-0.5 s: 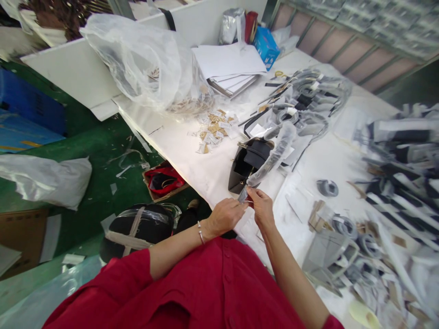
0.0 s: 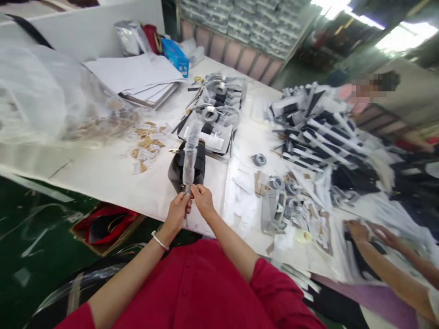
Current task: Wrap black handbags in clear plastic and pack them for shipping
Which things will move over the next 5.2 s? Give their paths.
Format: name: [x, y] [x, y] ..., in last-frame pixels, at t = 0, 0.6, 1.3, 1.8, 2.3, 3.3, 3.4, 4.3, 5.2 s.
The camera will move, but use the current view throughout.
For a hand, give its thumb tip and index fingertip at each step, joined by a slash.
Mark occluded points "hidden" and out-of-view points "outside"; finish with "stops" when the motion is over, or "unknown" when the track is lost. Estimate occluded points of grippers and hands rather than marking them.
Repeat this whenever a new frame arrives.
right hand: [193, 185]/[191, 194] [285, 223]/[284, 224] [288, 240]/[287, 241] [285, 239]/[287, 241] [274, 247]/[276, 247] [189, 196]/[196, 195] [190, 196]/[196, 197] [193, 199]/[197, 196] [189, 202]/[195, 198]

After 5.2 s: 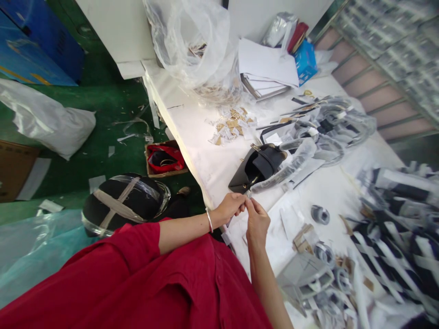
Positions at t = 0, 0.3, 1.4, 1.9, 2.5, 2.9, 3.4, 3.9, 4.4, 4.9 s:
right hand: [247, 199]/[248, 198] [248, 196]/[246, 199] [255, 201]/[256, 203] [275, 218]/[271, 222] [251, 202]/[252, 200] [255, 205]/[251, 204] [244, 198]/[242, 200] [234, 195]/[236, 200] [248, 197]/[241, 198] [246, 198]/[245, 199]

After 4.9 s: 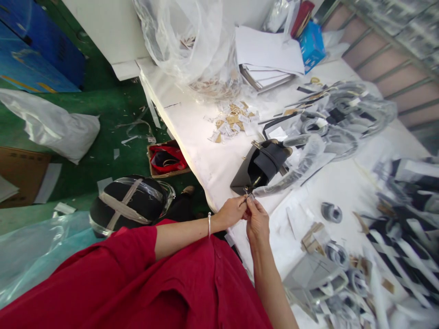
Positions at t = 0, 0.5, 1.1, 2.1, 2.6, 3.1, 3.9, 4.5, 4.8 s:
left hand: [249, 204]/[249, 211] [251, 189]/[246, 195] [247, 190]/[244, 194] [245, 191]/[243, 191] [242, 190]/[239, 192] [249, 197]/[250, 200] [259, 216]/[264, 216] [246, 195]/[246, 198] [248, 196]/[246, 199]

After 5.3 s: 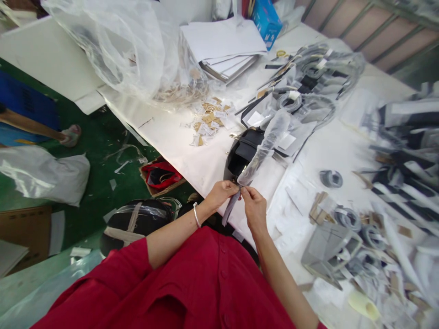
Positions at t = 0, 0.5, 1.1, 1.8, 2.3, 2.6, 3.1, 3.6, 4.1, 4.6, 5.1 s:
left hand: [243, 187]/[236, 190] [242, 188]/[237, 191] [242, 185]/[239, 189] [242, 187]/[239, 190] [239, 188]/[238, 190] [238, 189]/[238, 192] [238, 189]/[237, 193] [243, 192]/[237, 195] [244, 190]/[237, 191] [241, 198]/[237, 185] [227, 211]/[232, 205]
right hand: [242, 187]/[240, 191] [277, 209]/[271, 211] [344, 279]/[341, 278] [343, 293]/[342, 295] [300, 275]/[303, 277] [255, 209]/[259, 213] [241, 189]/[247, 194] [241, 189]/[246, 189] [240, 193]/[236, 193] [238, 188]/[236, 191] [244, 194]/[241, 192]

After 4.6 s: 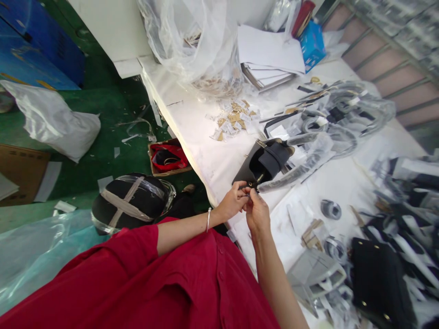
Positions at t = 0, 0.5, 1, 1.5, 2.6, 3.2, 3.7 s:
black handbag with plastic-wrapped handle: [263, 164] [264, 167] [264, 166] [238, 167] [238, 168] [244, 162] [243, 162]
left hand: [250, 200]/[248, 187] [231, 209]/[236, 205] [246, 159]/[257, 159] [255, 174]/[258, 174] [228, 149]/[234, 148] [236, 168]/[241, 166] [230, 172]/[237, 172]
right hand: [253, 189]/[247, 192] [256, 197]/[250, 195] [237, 187]/[257, 189] [262, 189]/[270, 191] [251, 185]/[262, 191] [232, 174]/[238, 168] [236, 171]/[240, 167]

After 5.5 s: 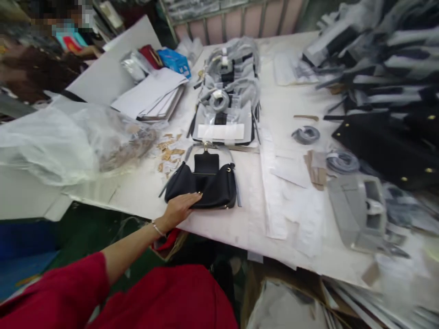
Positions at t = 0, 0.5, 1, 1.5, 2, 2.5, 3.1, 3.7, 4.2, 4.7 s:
thin white protective sheet: hidden [208, 201] [204, 177] [197, 176] [207, 177] [201, 179] [203, 175] stops
left hand: [192, 206]/[201, 198] [195, 210]/[198, 199] [196, 209]/[197, 198] [195, 208]/[199, 195] [197, 207]/[199, 197] [190, 199]/[198, 196] [196, 200]/[201, 195] [193, 201]/[199, 199] [192, 191]/[198, 179] [194, 195]/[200, 190]

